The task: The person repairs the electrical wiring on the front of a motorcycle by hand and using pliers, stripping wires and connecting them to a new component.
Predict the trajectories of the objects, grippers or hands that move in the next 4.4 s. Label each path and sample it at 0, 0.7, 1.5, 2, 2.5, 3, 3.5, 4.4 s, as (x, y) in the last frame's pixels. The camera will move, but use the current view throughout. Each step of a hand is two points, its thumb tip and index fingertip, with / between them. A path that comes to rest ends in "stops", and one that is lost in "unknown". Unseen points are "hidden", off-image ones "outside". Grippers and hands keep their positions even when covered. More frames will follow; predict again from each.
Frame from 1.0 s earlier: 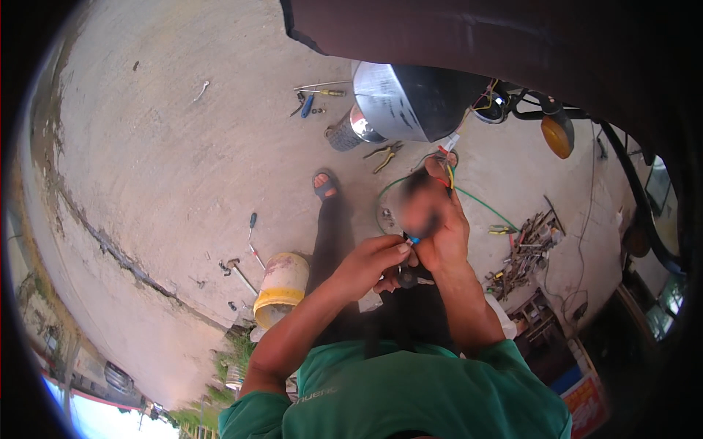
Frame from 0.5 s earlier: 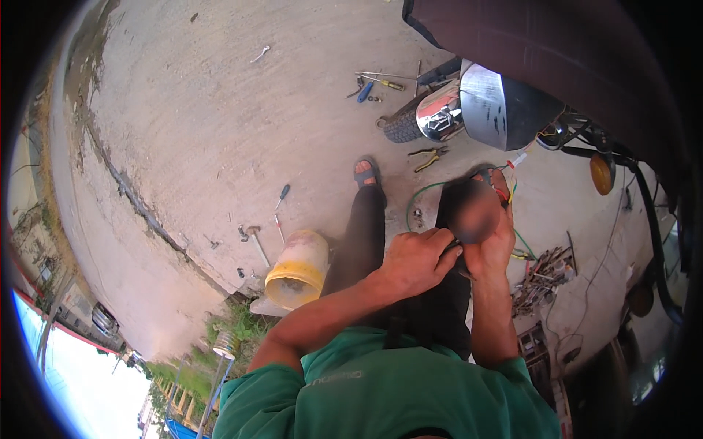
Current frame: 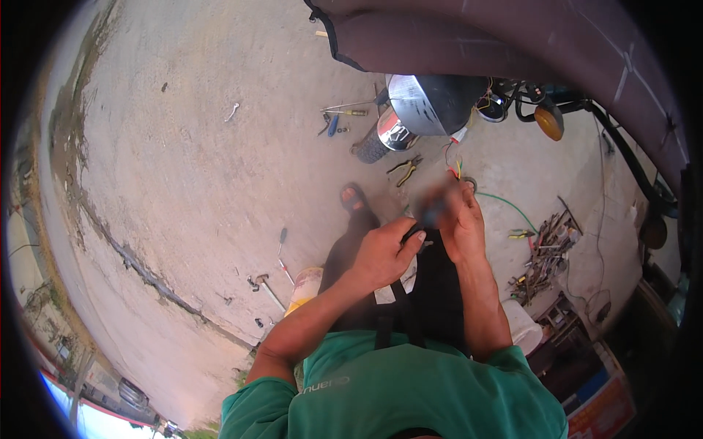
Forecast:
ignition switch with colored wires and white connector: (437, 209) (453, 223) (459, 225) (458, 224) (450, 218) (439, 220) (435, 203) hidden
bunch of black-headed keys: (413, 234) (432, 246) (446, 268) (426, 257) (421, 237) (423, 265) (409, 255) (452, 230)
left hand: (422, 236)/(416, 230) (441, 244)/(437, 244) (446, 255)/(446, 260) (430, 241)/(421, 242) (427, 242)/(415, 243) (430, 253)/(427, 258) (418, 238)/(413, 245) (459, 220)/(452, 225)
right hand: (455, 192)/(452, 173) (452, 212)/(445, 207) (463, 212)/(454, 215) (462, 210)/(452, 211) (453, 206)/(444, 203) (444, 207)/(433, 209) (433, 194)/(422, 204) (475, 219)/(470, 215)

